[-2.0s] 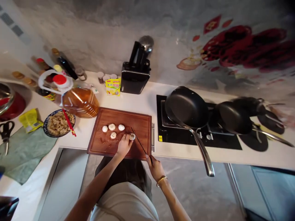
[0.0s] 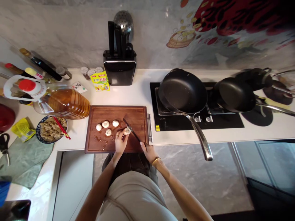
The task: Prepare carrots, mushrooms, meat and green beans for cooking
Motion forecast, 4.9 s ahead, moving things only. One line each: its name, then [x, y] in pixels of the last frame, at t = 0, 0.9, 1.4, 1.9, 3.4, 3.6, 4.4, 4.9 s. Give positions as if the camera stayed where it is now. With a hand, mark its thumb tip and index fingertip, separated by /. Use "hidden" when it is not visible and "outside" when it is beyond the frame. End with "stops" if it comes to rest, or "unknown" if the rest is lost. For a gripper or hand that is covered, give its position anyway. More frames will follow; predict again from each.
right hand: [141, 143]/[140, 147] [136, 141]/[136, 141] [139, 146]/[140, 151] [135, 142]/[135, 142] [135, 141]/[134, 141] [137, 139]/[135, 142] [137, 143]/[136, 145] [136, 144]/[136, 143]

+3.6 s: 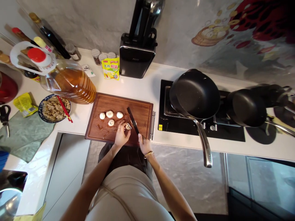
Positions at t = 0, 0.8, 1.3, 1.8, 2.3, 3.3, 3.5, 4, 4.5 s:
black kitchen knife: [134, 123] [134, 126] [134, 127] [134, 127] [132, 128] stops
left hand: [129, 130]/[128, 123] [129, 126]/[129, 129] stops
right hand: [139, 135]/[137, 137] [140, 139]/[138, 140] [138, 139]/[137, 138] [140, 139]/[138, 139] [138, 140]/[137, 140] [141, 142]/[140, 146] [141, 142]/[140, 147] [139, 142]/[138, 143] [137, 141]/[137, 141]

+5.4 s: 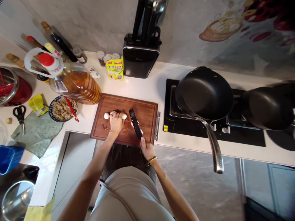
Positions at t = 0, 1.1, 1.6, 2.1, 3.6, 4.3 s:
black kitchen knife: [136, 126] [135, 129] [135, 129] [134, 127] [131, 128] [131, 127]
white mushroom: [124, 116] [128, 126] stops
left hand: [123, 119]/[123, 114] [130, 129]/[128, 124] [128, 128]/[128, 124] stops
right hand: [142, 138]/[139, 143] [141, 141]/[139, 140] [139, 141]/[139, 141] [141, 139]/[139, 139] [135, 137]/[135, 139] [137, 139]/[136, 142]

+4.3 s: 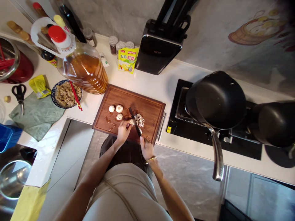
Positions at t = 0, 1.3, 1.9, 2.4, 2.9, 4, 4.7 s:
black kitchen knife: [136, 124] [136, 122] [135, 122] [135, 120] [136, 122] [133, 118] [134, 122]
right hand: [141, 137]/[139, 140] [141, 135]/[139, 140] [139, 135]/[138, 138] [140, 133]/[137, 134] [141, 136]/[138, 140] [138, 130]/[136, 129] [138, 135]/[137, 138]

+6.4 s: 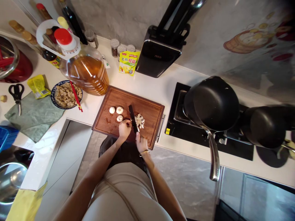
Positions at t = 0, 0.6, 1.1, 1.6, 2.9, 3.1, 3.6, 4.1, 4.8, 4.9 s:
black kitchen knife: [134, 120] [135, 125] [139, 131] [140, 135] [142, 137] [140, 136] stops
white mushroom: [130, 123] [141, 120] stops
white mushroom: [119, 118] [119, 118] [125, 116] [130, 115] [126, 124] [128, 124] stops
left hand: [129, 123]/[131, 123] [133, 130]/[130, 127] [145, 129]/[139, 128] [139, 123]/[134, 119] [127, 126]/[128, 122] stops
right hand: [138, 132]/[135, 137] [140, 139]/[143, 140] [141, 140]/[145, 140] [145, 146]/[148, 146] [145, 145]/[144, 148] [145, 146]/[144, 148] [147, 148]/[146, 152] [145, 148]/[146, 152] stops

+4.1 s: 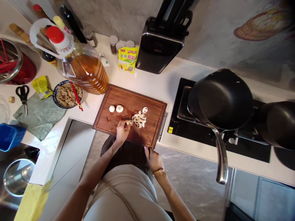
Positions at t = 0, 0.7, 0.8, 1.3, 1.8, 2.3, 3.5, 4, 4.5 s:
right hand: [145, 148]/[147, 151] [146, 147]/[144, 150] [146, 147]/[145, 151] [143, 144]/[142, 143] [145, 148]/[144, 150] [145, 147]/[144, 150] [143, 148]/[143, 151] [140, 146]/[142, 148] [143, 145]/[142, 146]

